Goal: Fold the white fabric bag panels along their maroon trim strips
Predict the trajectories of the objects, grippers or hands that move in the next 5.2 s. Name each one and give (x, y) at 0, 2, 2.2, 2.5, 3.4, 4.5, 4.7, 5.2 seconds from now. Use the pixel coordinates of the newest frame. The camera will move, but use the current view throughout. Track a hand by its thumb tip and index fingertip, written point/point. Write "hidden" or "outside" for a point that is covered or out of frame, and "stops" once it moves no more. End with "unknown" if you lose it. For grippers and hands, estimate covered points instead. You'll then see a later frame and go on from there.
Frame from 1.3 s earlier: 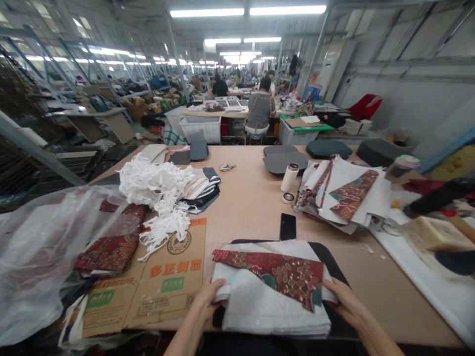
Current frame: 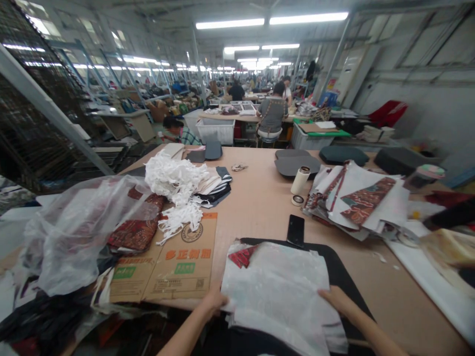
stack of white fabric panels with maroon trim: (281, 295) (276, 285) (277, 287) (277, 285) (275, 292) (283, 283) (282, 281) (280, 279)
left hand: (232, 297)/(231, 283) (240, 253)/(241, 239) (242, 255)/(245, 246) (241, 253)/(241, 244) (242, 259)/(243, 242) (253, 273)/(250, 253) (243, 265)/(238, 249) (235, 258)/(233, 252)
right hand: (319, 289)/(320, 292) (322, 279)/(320, 274) (318, 283)/(317, 274) unknown

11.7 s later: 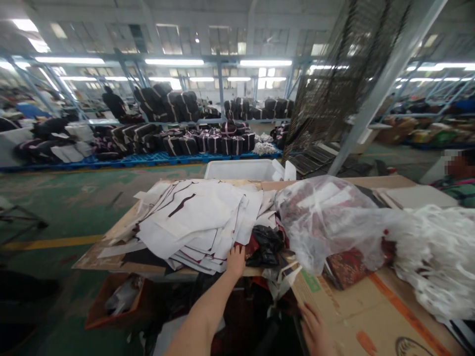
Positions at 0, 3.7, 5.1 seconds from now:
clear and blue snack packet: hidden (223, 239) (237, 234)
small translucent plastic bag: hidden (259, 231) (248, 218)
left hand: (245, 259)/(246, 247) (250, 235)/(249, 222) (233, 230)/(229, 229)

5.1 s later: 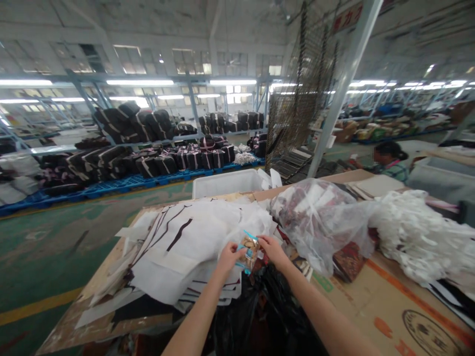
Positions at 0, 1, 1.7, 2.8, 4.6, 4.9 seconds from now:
clear and blue snack packet: (250, 253) outside hidden hidden hidden hidden
left hand: (245, 250)/(239, 249) outside unknown
right hand: (259, 240)/(256, 240) outside unknown

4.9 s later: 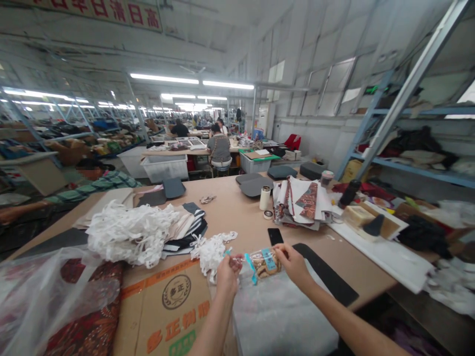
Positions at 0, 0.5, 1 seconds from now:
clear and blue snack packet: (263, 264) (261, 265) (264, 274)
small blue wrapper scrap: (229, 254) (238, 237) (238, 237)
left hand: (230, 254)/(233, 257) (256, 258)/(256, 256) (257, 258)/(256, 256)
right hand: (277, 249)/(276, 253) (275, 258)/(275, 255) (275, 266)/(268, 265)

